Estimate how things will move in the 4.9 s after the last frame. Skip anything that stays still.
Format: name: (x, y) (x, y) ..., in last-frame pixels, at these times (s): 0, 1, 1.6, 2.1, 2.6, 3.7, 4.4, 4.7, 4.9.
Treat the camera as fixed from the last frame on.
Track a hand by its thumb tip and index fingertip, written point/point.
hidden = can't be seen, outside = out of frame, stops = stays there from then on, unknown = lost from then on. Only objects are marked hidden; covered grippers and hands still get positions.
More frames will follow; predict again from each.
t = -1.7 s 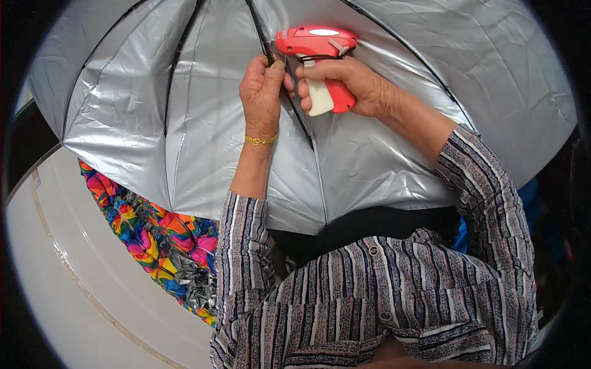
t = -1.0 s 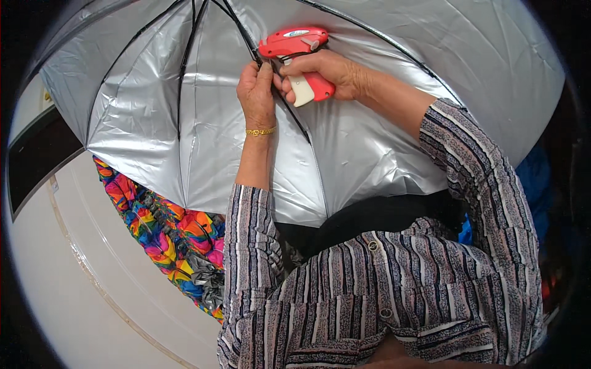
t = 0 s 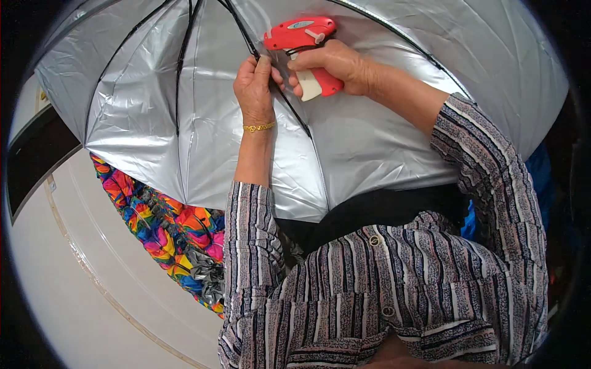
open silver-lined umbrella: (244, 69) (246, 68) (248, 67) (249, 68) (249, 65) hidden (254, 62) (253, 61) (252, 56)
right hand: (293, 66)/(290, 71) (286, 62)/(286, 59) (288, 64)/(288, 63) (290, 63)/(290, 61) (293, 56)/(288, 59) (294, 59)/(289, 65) (293, 60)/(294, 66) (291, 57)/(296, 61) (299, 51)/(302, 58)

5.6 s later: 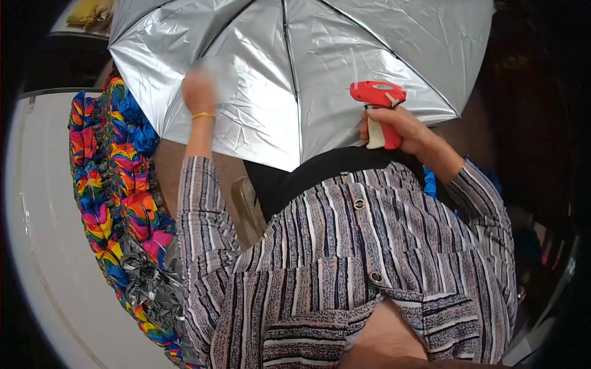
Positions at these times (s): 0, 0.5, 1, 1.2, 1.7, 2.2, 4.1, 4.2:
red and white tagging gun: (379, 101) (416, 41) (476, 32) (459, 48) (338, 95) (340, 100) (336, 99) (334, 98)
open silver-lined umbrella: (284, 42) (293, 45) (285, 55) (290, 60) (304, 63) (307, 68) stops
left hand: (211, 74)/(205, 71) (226, 79)/(210, 76) (294, 84)/(293, 87) (299, 90)/(300, 93) (307, 92)/(308, 94) stops
right hand: (371, 113)/(366, 117) (399, 37)/(391, 38) (453, 10)/(459, 7) (410, 37)/(411, 36) (324, 103)/(320, 103) (325, 110)/(323, 112) (322, 109)/(319, 108) (320, 110)/(318, 108)

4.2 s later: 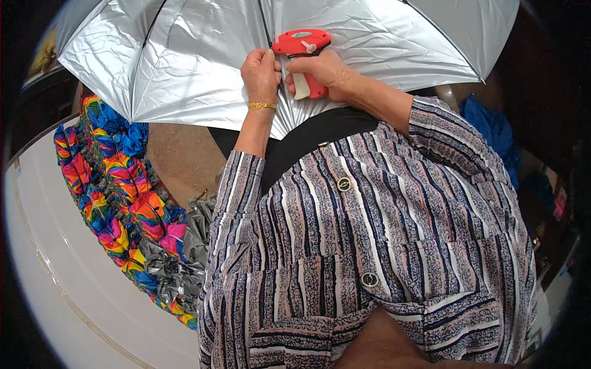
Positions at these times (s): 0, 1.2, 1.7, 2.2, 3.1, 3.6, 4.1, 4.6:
red and white tagging gun: (303, 50) outside outside outside outside (348, 58) (369, 59) (368, 36)
open silver-lined umbrella: (266, 26) outside outside outside outside (231, 28) (240, 24) (250, 25)
left hand: (271, 50)/(275, 53) outside outside (259, 0)/outside (256, 2)/(257, 1) (217, 27)/(217, 28) (155, 93)/(141, 91) (167, 83)/(153, 86)
right hand: (288, 67)/(287, 65) outside/(277, 0) outside/(267, 1) outside outside/(266, 2) (344, 72)/(340, 75) (363, 71)/(359, 76) (356, 49)/(351, 54)

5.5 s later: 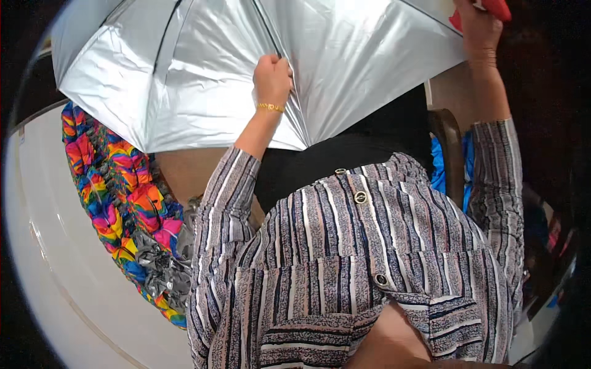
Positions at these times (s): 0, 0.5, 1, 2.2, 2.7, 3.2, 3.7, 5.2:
red and white tagging gun: (488, 7) (385, 33) (332, 65) (329, 67) (325, 66) stops
open silver-lined umbrella: (272, 32) (287, 35) (289, 41) (289, 46) (291, 47) (291, 48) (290, 48) (290, 53)
left hand: (286, 60)/(287, 63) (297, 63)/(299, 65) stops
right hand: outside (368, 44)/(360, 41) (314, 78)/(312, 77) (315, 82)/(308, 83) (313, 84)/(309, 82) (311, 83)/(307, 80) (311, 82)/(306, 79) (307, 87)/(308, 87)

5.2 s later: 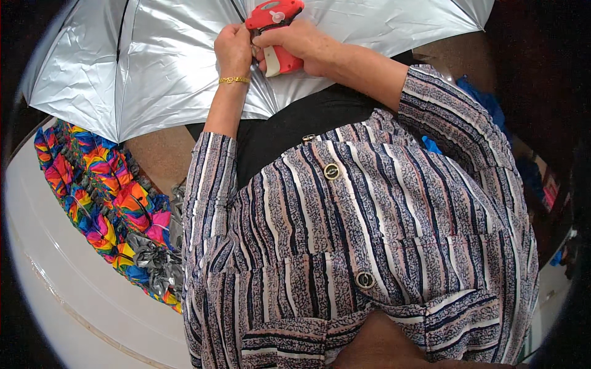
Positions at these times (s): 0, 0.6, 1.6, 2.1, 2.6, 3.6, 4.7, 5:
right hand: (258, 48)/(261, 47) (257, 46)/(260, 47) (255, 47)/(261, 45) (255, 46)/(259, 46) (255, 47)/(258, 45) (256, 38)/(262, 39) stops

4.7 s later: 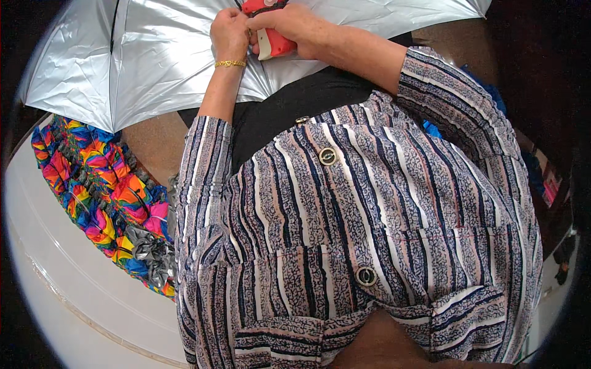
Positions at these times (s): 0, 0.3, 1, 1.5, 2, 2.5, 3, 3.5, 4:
right hand: (247, 20)/(255, 20) (247, 21)/(254, 24) (247, 20)/(253, 23) (248, 22)/(255, 25) (245, 31)/(250, 32) (248, 31)/(253, 32) (246, 29)/(252, 31) (248, 22)/(258, 19) (243, 22)/(250, 25)

